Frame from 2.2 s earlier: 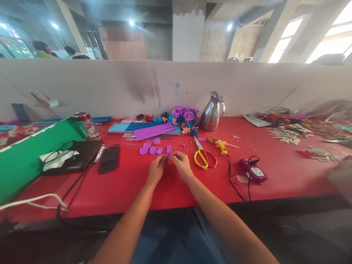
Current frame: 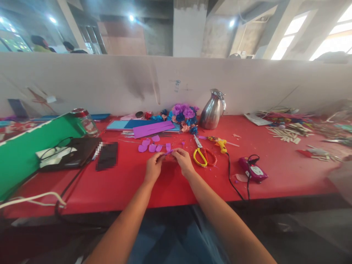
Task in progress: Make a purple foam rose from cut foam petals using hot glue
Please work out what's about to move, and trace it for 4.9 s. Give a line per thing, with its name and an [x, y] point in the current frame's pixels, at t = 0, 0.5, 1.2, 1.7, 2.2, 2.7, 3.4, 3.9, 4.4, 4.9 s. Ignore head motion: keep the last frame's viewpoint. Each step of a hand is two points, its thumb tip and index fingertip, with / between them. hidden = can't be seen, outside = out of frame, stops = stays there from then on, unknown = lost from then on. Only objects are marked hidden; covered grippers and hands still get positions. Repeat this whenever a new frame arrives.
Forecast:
right hand: [172, 153]/[171, 154] [172, 152]/[171, 154] [171, 153]/[171, 155] [170, 154]/[170, 155] [171, 152]/[172, 153] [172, 153]/[173, 154] [171, 155]/[171, 156] [165, 156]/[166, 157] stops

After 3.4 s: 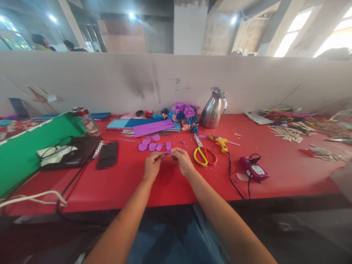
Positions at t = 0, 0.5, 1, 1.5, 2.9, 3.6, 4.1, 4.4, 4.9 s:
purple foam rosebud on a thin stem: [168, 153] [166, 154] [167, 152] [167, 152] [163, 151] [162, 154] stops
left hand: [164, 155]/[166, 154] [168, 156]/[169, 157] [164, 153]/[165, 152] [162, 152]/[164, 151] [160, 153]/[159, 154] [158, 155]/[159, 156] [160, 155]/[159, 156] [159, 155]/[159, 155] [157, 154]/[157, 155]
right hand: [171, 154]/[171, 155] [165, 155]/[166, 156] [167, 155]/[167, 154] [167, 155]/[166, 155] [164, 156]/[164, 156] [162, 159]/[163, 159] stops

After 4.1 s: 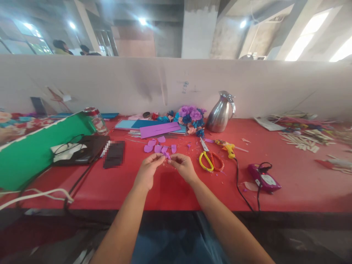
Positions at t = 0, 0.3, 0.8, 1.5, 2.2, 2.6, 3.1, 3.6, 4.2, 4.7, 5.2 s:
purple foam rosebud on a thin stem: [168, 155] [168, 156] [167, 155] [168, 155] [167, 155] [167, 154] [163, 151] [164, 141] [164, 142] [140, 140] [157, 147]
left hand: [166, 158]/[165, 158] [165, 157]/[165, 157] [164, 156]/[164, 157] [165, 158]/[165, 158] [169, 159]/[168, 157] [169, 158]/[169, 157] [164, 155]/[164, 154] [166, 144]/[168, 144] [166, 145]/[165, 145] [144, 144]/[143, 144] [157, 150]/[156, 151]
right hand: [167, 162]/[168, 161] [168, 162]/[168, 162] [168, 162]/[168, 160] [168, 161]/[169, 160] [169, 161]/[168, 163] [169, 161]/[167, 163] [173, 157]/[171, 156] [167, 139]/[167, 141] [169, 141]/[168, 144] [190, 140]/[189, 138] [194, 134]/[194, 130]

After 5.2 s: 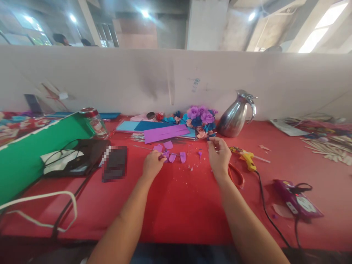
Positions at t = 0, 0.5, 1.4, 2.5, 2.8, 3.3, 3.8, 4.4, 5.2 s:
purple foam rosebud on a thin stem: [164, 155] [164, 155] [159, 152] [165, 162] [166, 163] [165, 162] [167, 163] [169, 164] [169, 165]
purple foam petal: hidden [174, 158] [168, 161] [174, 174] [174, 175] [173, 174] [175, 175] [174, 174] [175, 172]
yellow hot glue gun: [247, 157] [247, 157] [247, 157] [247, 149] [247, 146] [230, 166] [210, 173] [198, 177] [199, 173]
left hand: [164, 158]/[163, 158] [162, 157]/[163, 158] [168, 159]/[165, 159] [174, 169]/[172, 169] [175, 171]/[172, 171] [175, 171]/[172, 170] [175, 171]/[172, 171] [174, 173]/[173, 172] [172, 175]/[170, 172]
right hand: [212, 143]/[210, 138] [176, 165]/[171, 162] [171, 160]/[170, 159] unknown

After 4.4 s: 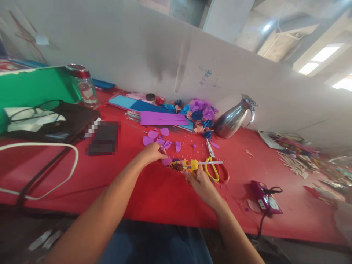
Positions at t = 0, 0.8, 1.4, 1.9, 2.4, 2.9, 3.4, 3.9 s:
purple foam rosebud on a thin stem: [163, 150] [162, 151] [162, 148] [169, 145] [172, 137] [180, 138] [180, 139] [183, 141]
purple foam petal: [167, 161] [167, 158] [169, 158] [173, 157] [188, 142] stops
yellow hot glue gun: [191, 166] [193, 163] [233, 156] stops
left hand: [167, 159]/[165, 158] [164, 161]/[163, 158] [167, 157]/[166, 156] [171, 156]/[172, 150] [174, 141]/[174, 144] [181, 146]/[178, 148] [182, 146]/[178, 149] [182, 148]/[178, 151]
right hand: [186, 171]/[188, 170] [188, 168]/[193, 168] [229, 150]/[229, 156] [178, 155]/[175, 152] [190, 140]/[187, 143] stops

